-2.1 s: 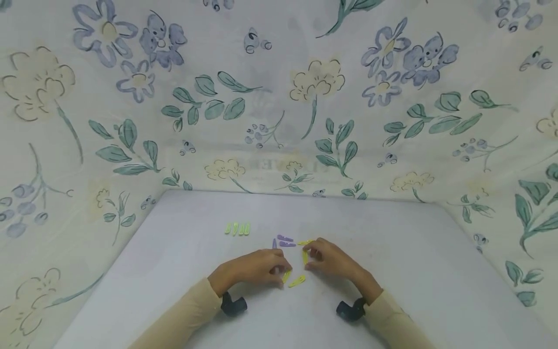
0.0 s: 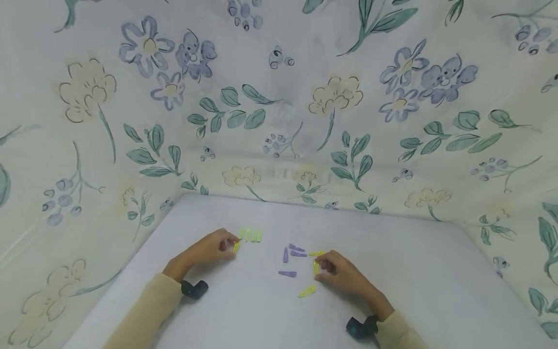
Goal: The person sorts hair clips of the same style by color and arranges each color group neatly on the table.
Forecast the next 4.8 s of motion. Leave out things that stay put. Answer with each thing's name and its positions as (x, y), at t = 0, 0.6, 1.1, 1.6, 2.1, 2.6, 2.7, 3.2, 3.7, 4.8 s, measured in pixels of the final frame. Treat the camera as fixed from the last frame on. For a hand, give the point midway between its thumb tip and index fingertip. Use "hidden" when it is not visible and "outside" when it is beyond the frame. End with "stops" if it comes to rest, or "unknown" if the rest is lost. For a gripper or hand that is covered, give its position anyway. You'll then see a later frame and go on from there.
yellow hair clip: (316, 268) (317, 268) (316, 268) (316, 268) (316, 267) (310, 259) (305, 256) (274, 242) (250, 239) (243, 247)
right hand: (310, 270) (310, 269) (309, 269) (309, 268) (311, 268) (303, 260) (298, 258) (266, 244) (243, 243) (235, 251)

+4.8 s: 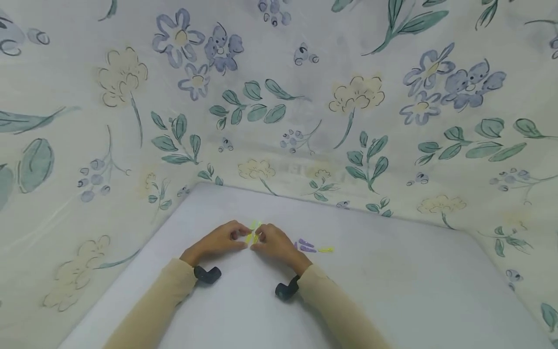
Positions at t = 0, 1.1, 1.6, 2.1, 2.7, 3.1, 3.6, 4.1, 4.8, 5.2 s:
right hand: (248, 241) (247, 243) (247, 242) (250, 237) (285, 234) (325, 247) (328, 255) (326, 253) stops

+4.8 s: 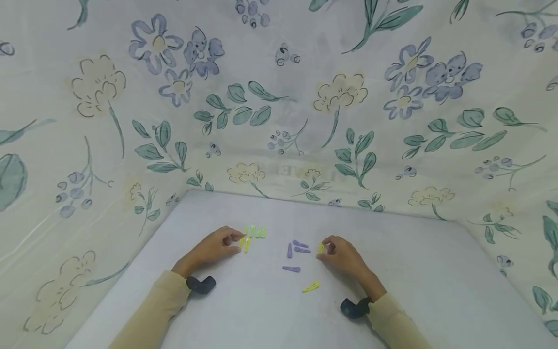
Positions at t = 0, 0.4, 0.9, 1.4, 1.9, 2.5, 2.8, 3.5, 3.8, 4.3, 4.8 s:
yellow hair clip: (321, 248) (322, 250) (318, 247) (309, 241) (296, 237) (279, 236) (268, 237) (257, 241) stops
right hand: (316, 251) (316, 251) (313, 248) (302, 243) (289, 239) (272, 238) (261, 239) (250, 244) stops

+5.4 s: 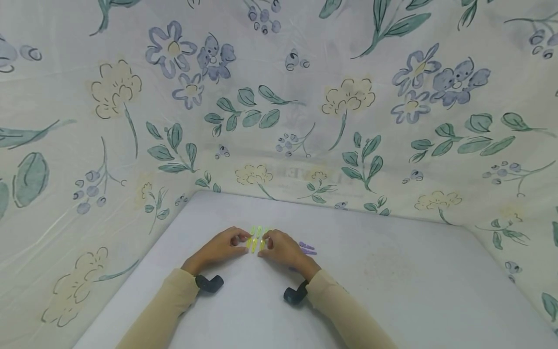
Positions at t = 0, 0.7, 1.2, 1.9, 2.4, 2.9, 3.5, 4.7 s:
right hand: (255, 247) (280, 243) (312, 270) (312, 289) stops

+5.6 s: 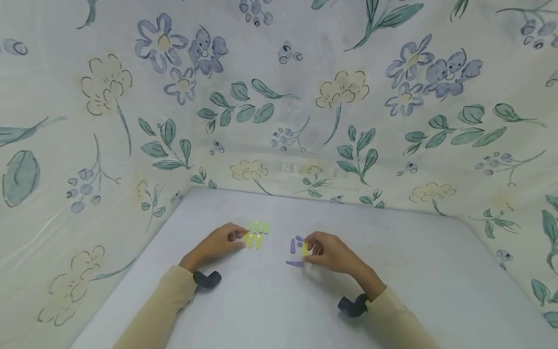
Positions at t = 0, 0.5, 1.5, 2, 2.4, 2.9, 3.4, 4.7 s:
yellow hair clip: (304, 249) (295, 240) (270, 235) (264, 239) (264, 239) (265, 240) (266, 241) hidden
left hand: (239, 239) (239, 239) (239, 239) (239, 239) (238, 239) (240, 239) (244, 230) (290, 245)
right hand: (299, 254) (288, 243) (262, 238) (259, 242) (258, 243) (258, 243) (260, 242) (294, 268)

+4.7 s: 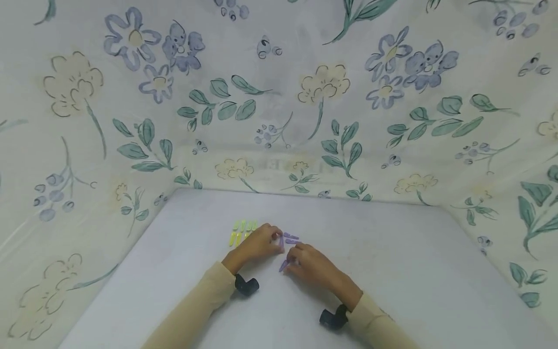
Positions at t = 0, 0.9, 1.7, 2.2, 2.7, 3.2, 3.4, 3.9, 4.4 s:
purple hair clip: (282, 242) (281, 242) (281, 242) (281, 243) (281, 242) (281, 243) (281, 242) (276, 235) (243, 240)
left hand: (277, 243) (277, 243) (277, 243) (277, 243) (277, 241) (278, 242) (277, 242) (271, 236) (237, 241)

